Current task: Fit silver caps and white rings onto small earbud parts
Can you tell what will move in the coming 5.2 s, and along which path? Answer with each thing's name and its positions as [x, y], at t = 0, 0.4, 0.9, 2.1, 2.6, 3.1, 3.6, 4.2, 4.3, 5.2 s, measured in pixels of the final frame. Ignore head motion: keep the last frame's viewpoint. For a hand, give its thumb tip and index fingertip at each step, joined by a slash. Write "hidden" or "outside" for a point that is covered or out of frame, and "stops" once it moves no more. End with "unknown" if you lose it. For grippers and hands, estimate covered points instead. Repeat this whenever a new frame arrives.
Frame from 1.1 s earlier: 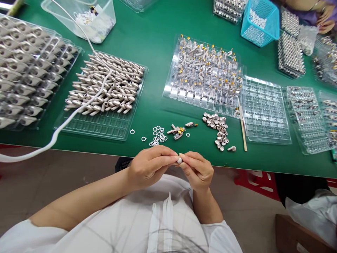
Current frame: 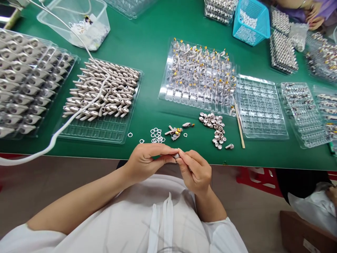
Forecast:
left hand: [174, 158]/[181, 153] [174, 159]/[180, 156] [171, 160]/[178, 160] [171, 161]/[177, 158] [171, 162]/[180, 160] [171, 164]/[177, 163] stops

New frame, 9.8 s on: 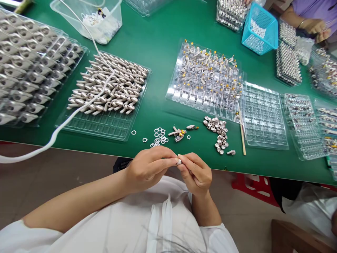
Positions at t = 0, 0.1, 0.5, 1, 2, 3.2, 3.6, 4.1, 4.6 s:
left hand: [170, 162]/[179, 164] [171, 162]/[179, 164] [168, 161]/[176, 162] [169, 159]/[176, 162] [171, 156]/[180, 155] [175, 159]/[181, 161] [178, 161]/[186, 161] [178, 163]/[182, 163] [176, 162]/[181, 163]
right hand: [182, 167]/[180, 158] [181, 166]/[181, 158] [180, 166]/[178, 155] [180, 164]/[178, 155] [176, 164]/[177, 151] [181, 162]/[176, 159] stops

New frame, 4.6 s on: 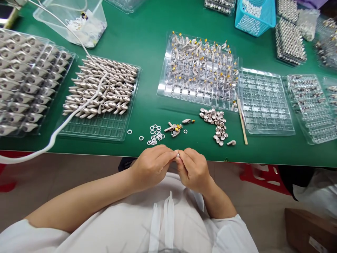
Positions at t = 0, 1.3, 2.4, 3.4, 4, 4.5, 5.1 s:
left hand: [172, 157]/[177, 157] [171, 155]/[180, 154] [172, 153]/[180, 151] [168, 152]/[178, 149] [166, 153]/[177, 150] [166, 154]/[177, 151] [171, 155]/[177, 152]
right hand: [179, 160]/[175, 155] [179, 158]/[173, 154] [182, 156]/[179, 145] [183, 153]/[180, 145] [182, 155]/[180, 147] stops

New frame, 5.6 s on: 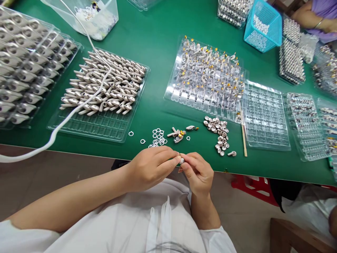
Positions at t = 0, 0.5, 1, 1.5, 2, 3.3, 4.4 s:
right hand: [183, 165]/[182, 157] [183, 166]/[182, 156] [183, 165]/[183, 156] [182, 165]/[182, 155] [182, 165]/[182, 156] [179, 162]/[177, 152] [182, 165]/[175, 158]

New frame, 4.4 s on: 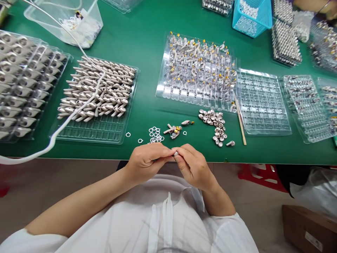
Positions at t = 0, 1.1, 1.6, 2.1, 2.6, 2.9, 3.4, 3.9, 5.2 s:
left hand: [172, 156]/[177, 156] [174, 158]/[180, 154] [172, 161]/[180, 154] [174, 161]/[180, 155] [177, 162]/[179, 155] [179, 164]/[179, 157] [177, 159]/[178, 153] [174, 156]/[177, 155] [169, 158]/[175, 159]
right hand: [179, 158]/[171, 152] [180, 160]/[174, 155] [180, 162]/[174, 158] [179, 161]/[174, 156] [180, 161]/[175, 159] [181, 163]/[175, 158] [180, 159]/[174, 154] [181, 159]/[175, 147] [180, 162]/[174, 151]

